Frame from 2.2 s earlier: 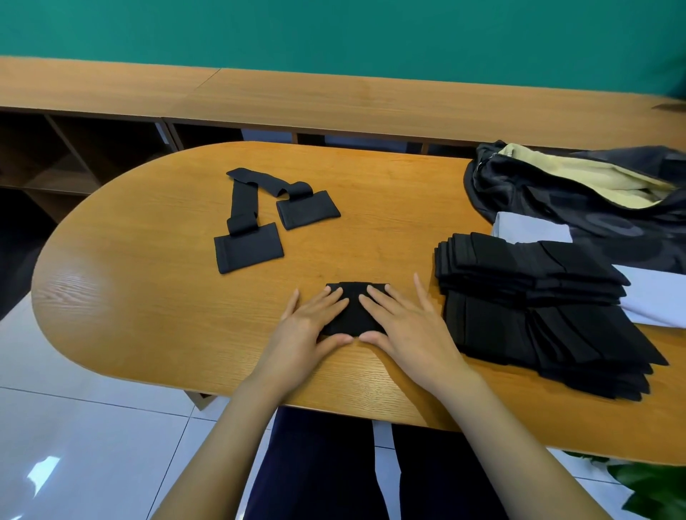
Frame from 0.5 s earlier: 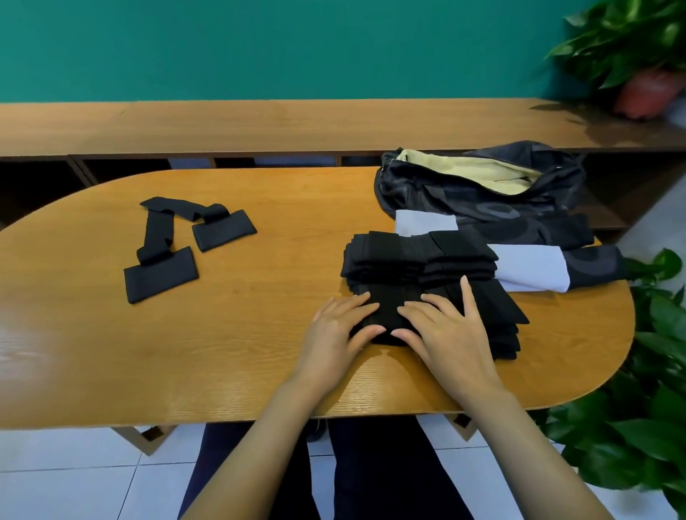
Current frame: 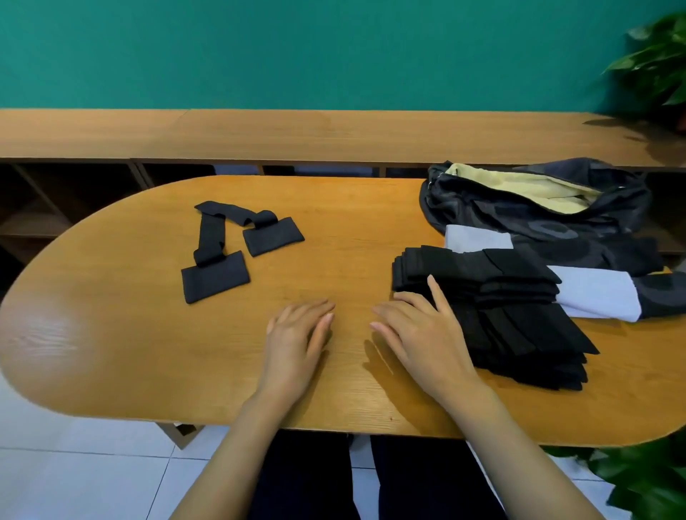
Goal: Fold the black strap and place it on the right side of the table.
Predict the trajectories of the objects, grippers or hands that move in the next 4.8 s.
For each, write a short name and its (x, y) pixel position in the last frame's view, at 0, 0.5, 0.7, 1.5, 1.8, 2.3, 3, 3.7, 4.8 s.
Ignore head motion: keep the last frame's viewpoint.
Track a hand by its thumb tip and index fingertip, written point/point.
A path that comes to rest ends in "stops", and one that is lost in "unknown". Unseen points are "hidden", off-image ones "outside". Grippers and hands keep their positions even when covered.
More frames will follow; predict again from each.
black wrap strap: (215, 274) (215, 274) (236, 281) (318, 330) (311, 327) (324, 330) (332, 336) (326, 355) (327, 353)
left hand: (330, 315)/(334, 304) (236, 303)/(221, 282) (255, 312)/(247, 298) (287, 307)/(293, 301) (256, 285)/(253, 277) (244, 270)/(241, 256) (260, 282)/(260, 263) (293, 295)/(292, 272) (312, 387)/(313, 363)
right hand: (376, 320)/(378, 310) (277, 325)/(277, 317) (289, 324)/(286, 308) (337, 340)/(333, 321) (273, 318)/(277, 294) (275, 328)/(293, 311) (297, 329)/(307, 305) (323, 356)/(334, 323) (341, 379)/(344, 353)

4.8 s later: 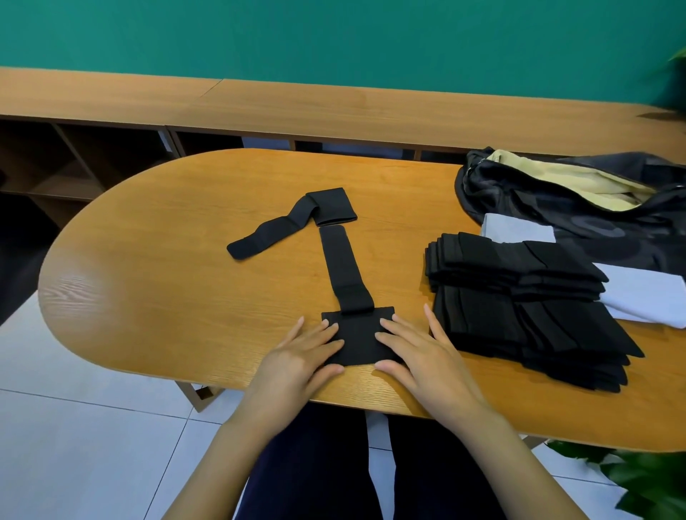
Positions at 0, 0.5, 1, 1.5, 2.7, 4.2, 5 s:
black wrap strap: (358, 332) (360, 337) (362, 336) (352, 324) (351, 334) (351, 316) (353, 324)
left hand: (343, 364)/(344, 341) (342, 366)/(338, 341) (343, 361)/(338, 336) (324, 322)/(316, 294) (348, 364)/(345, 315) (336, 296)/(325, 275) (356, 351)/(348, 303)
right hand: (373, 359)/(374, 334) (385, 357)/(380, 343) (389, 346)/(386, 333) (375, 313)/(375, 290) (354, 364)/(356, 312) (357, 296)/(375, 281) (358, 341)/(363, 312)

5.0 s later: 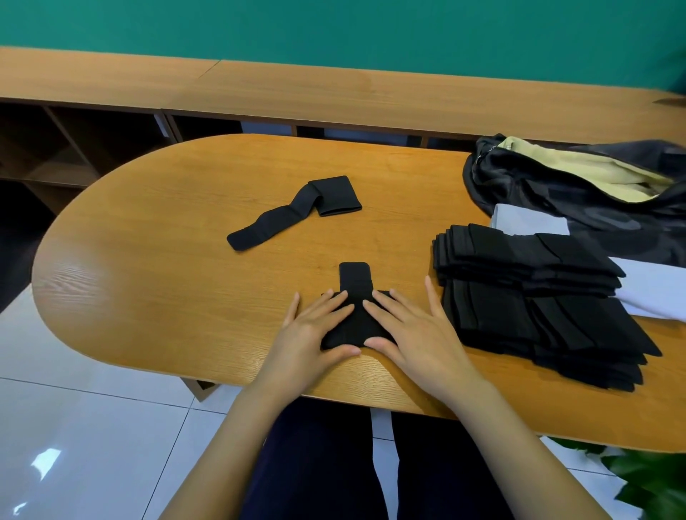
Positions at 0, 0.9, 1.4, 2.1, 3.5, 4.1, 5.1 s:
black wrap strap: (358, 318) (359, 307) (354, 287) (355, 300) (489, 315) (481, 311) (502, 310)
left hand: (362, 348)/(353, 297) (352, 308)/(345, 288) (345, 276)/(328, 242) (355, 325)/(350, 280) (477, 315)/(463, 276) (453, 299)/(450, 284) (269, 249)/(270, 257)
right hand: (364, 337)/(368, 306) (371, 301)/(377, 285) (369, 278)/(377, 253) (357, 319)/(360, 280) (506, 325)/(503, 293) (482, 322)/(485, 296) (333, 259)/(340, 229)

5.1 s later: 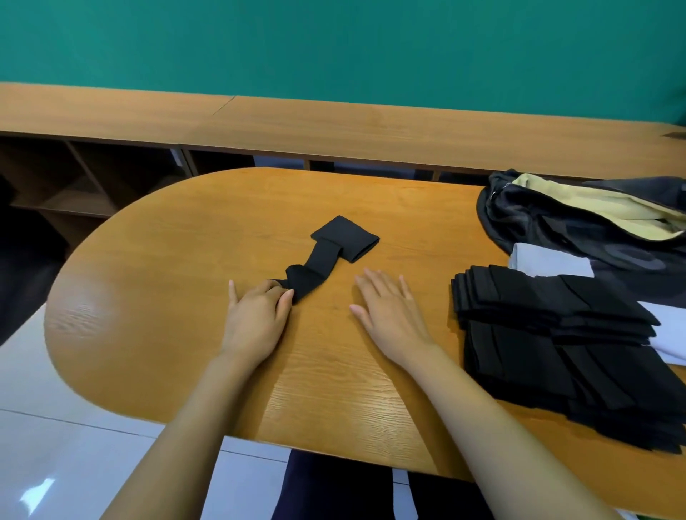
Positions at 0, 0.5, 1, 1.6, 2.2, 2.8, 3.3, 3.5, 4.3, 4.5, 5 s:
black wrap strap: (343, 239) (349, 259) (355, 325) (367, 362) (367, 363) (369, 363) (369, 361) (360, 362) (351, 370) (351, 371) (358, 369)
left hand: (285, 289)/(285, 296) (275, 292)/(269, 286) (337, 321)/(341, 306) (367, 407)/(358, 355) (353, 385)/(352, 377) (350, 390)/(352, 369) (348, 381)/(339, 345) (333, 365)/(322, 330) (354, 403)/(344, 349) (355, 412)/(344, 352) (358, 401)/(352, 360)
right hand: (350, 300)/(356, 268) (345, 285)/(348, 266) (366, 328)/(366, 313) (384, 406)/(378, 357) (384, 405)/(378, 366) (391, 398)/(388, 367) (400, 374)/(399, 349) (383, 360)/(384, 328) (362, 403)/(352, 352) (365, 413)/(353, 356) (373, 397)/(366, 362)

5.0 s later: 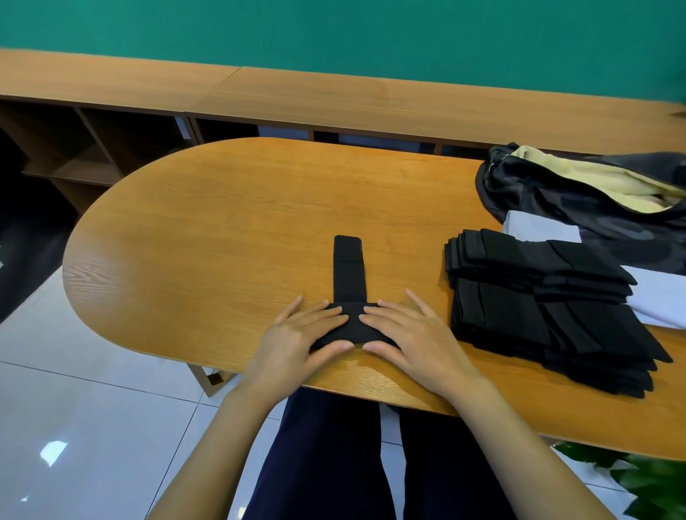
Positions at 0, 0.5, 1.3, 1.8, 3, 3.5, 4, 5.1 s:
black wrap strap: (353, 323) (360, 315) (357, 312) (357, 313) (362, 304) (353, 316) (352, 321) (503, 314)
left hand: (350, 341)/(346, 311) (349, 313)/(343, 294) (340, 294)/(336, 275) (355, 339)/(348, 292) (349, 309)/(341, 274) (332, 299)/(318, 266) (350, 350)/(347, 304) (497, 315)/(489, 291)
right hand: (364, 340)/(360, 314) (377, 308)/(375, 304) (369, 295)/(374, 280) (367, 332)/(363, 297) (381, 298)/(381, 288) (361, 294)/(368, 281) (354, 349)/(356, 309) (529, 321)/(520, 299)

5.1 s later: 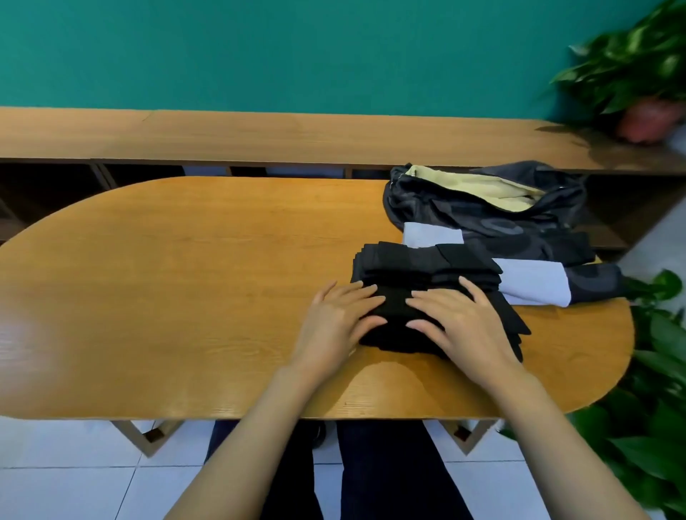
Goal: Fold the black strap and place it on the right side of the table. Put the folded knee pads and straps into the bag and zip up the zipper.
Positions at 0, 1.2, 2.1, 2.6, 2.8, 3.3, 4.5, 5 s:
dark duffel bag with yellow lining: (485, 201) (485, 201) (470, 214) (471, 213) (473, 210) (477, 192) (329, 144) (242, 263)
left hand: (384, 317)/(381, 296) (418, 210)/(417, 205) (426, 182)/(414, 167) (426, 179)/(416, 173) (422, 177)/(417, 172) (423, 154)/(422, 146) (242, 93)/(241, 82) (128, 239)/(128, 229)
right hand: (410, 318)/(409, 299) (486, 226)/(480, 219) (530, 193)/(560, 179) (535, 192)/(554, 174) (537, 187)/(556, 168) (541, 159)/(561, 135) (400, 102)/(426, 68) (303, 199)/(321, 172)

